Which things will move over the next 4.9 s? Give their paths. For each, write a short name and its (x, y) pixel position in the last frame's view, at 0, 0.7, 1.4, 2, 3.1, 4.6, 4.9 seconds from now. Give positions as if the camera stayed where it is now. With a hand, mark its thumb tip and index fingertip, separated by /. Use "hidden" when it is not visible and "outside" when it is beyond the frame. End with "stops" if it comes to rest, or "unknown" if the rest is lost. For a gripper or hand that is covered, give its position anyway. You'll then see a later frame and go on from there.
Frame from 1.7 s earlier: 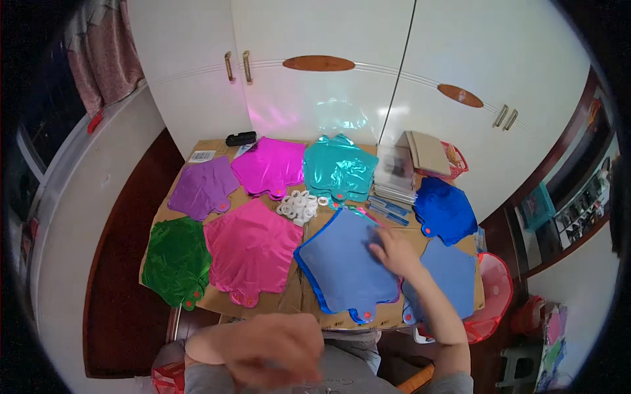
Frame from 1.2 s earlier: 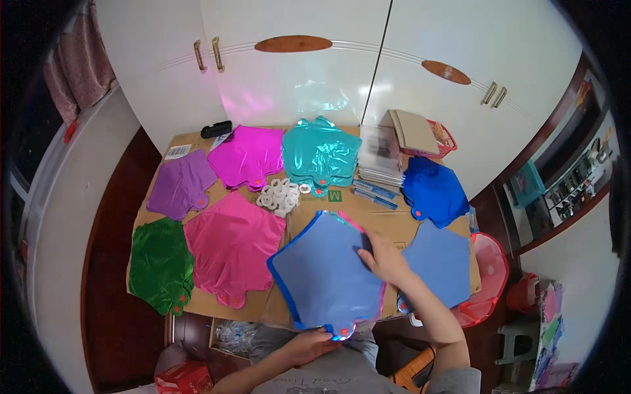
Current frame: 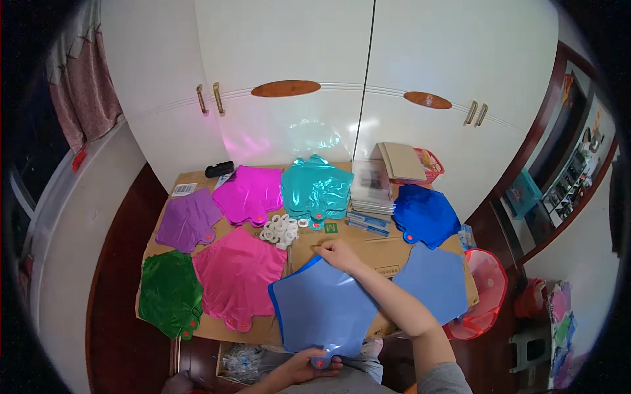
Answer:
stack of star-shaped foil balloons, light blue on one side and pink on the other: (323, 309) (332, 310) (331, 306) (335, 289) (334, 278) stops
left hand: (324, 350)/(333, 354) (321, 338)/(340, 351) (331, 343)/(338, 351) (336, 324)/(343, 331) (331, 313)/(340, 317) (306, 277)/(294, 282) (320, 284)/(311, 284)
right hand: (315, 251)/(319, 255) (328, 249)/(336, 251) (333, 252)/(334, 250) (338, 237)/(338, 237) (330, 271)/(325, 252) (322, 277)/(317, 254) (325, 278)/(322, 258)

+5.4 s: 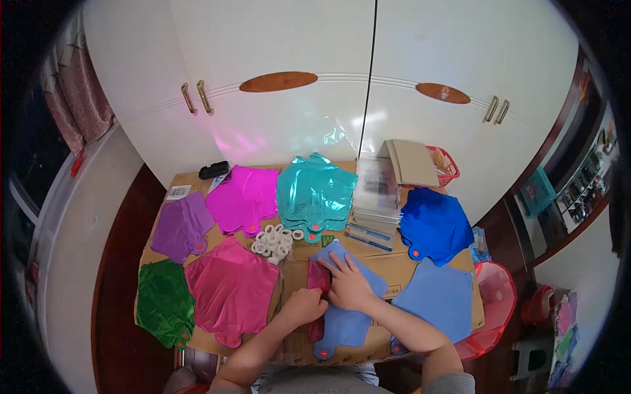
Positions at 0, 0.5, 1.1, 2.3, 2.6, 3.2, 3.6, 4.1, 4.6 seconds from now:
left hand: (325, 302)/(315, 299) (321, 304)/(317, 286) (317, 307)/(319, 270) (320, 269)/(325, 245) (321, 261)/(322, 229) (316, 337)/(323, 284) (323, 315)/(314, 269) (320, 321)/(326, 274) (322, 327)/(336, 283)
right hand: (329, 292)/(333, 281) (332, 279)/(336, 275) (334, 280)/(337, 276) (323, 317)/(325, 285) (323, 316)/(325, 284) (325, 325)/(327, 286) (323, 330)/(327, 283) (331, 311)/(332, 277) (347, 268)/(362, 248)

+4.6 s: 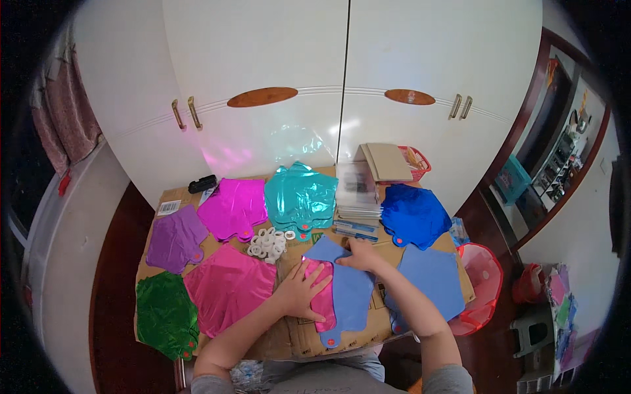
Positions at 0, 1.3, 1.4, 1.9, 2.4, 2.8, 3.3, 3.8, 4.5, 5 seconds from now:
left hand: (323, 319)/(330, 276) (326, 320)/(328, 274) (325, 321)/(325, 275) (316, 276)/(309, 272) (311, 275)/(305, 272) (310, 274)/(305, 270) (334, 283)/(336, 272) (332, 268)/(328, 256) (316, 264)/(304, 257) (325, 278)/(330, 268)
right hand: (337, 263)/(349, 243) (350, 293)/(358, 273) (338, 299)/(346, 275) (329, 303)/(332, 283) (328, 306)/(326, 285) (327, 306)/(325, 286) (327, 309)/(326, 292) stops

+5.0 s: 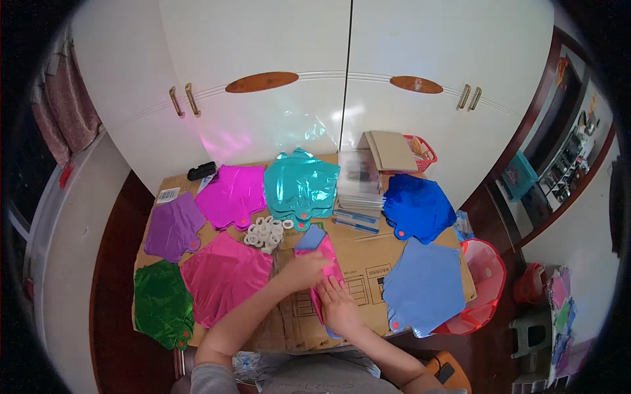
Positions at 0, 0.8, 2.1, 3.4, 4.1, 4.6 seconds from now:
left hand: (323, 270)/(329, 259) (328, 260)/(326, 243) (330, 259)/(327, 235) (329, 281)/(340, 267) (319, 257)/(311, 226) (314, 282)/(292, 247)
right hand: (324, 304)/(321, 283) (322, 307)/(319, 283) (347, 296)/(341, 275) (338, 309)/(330, 295) (335, 304)/(327, 288) (333, 304)/(320, 286)

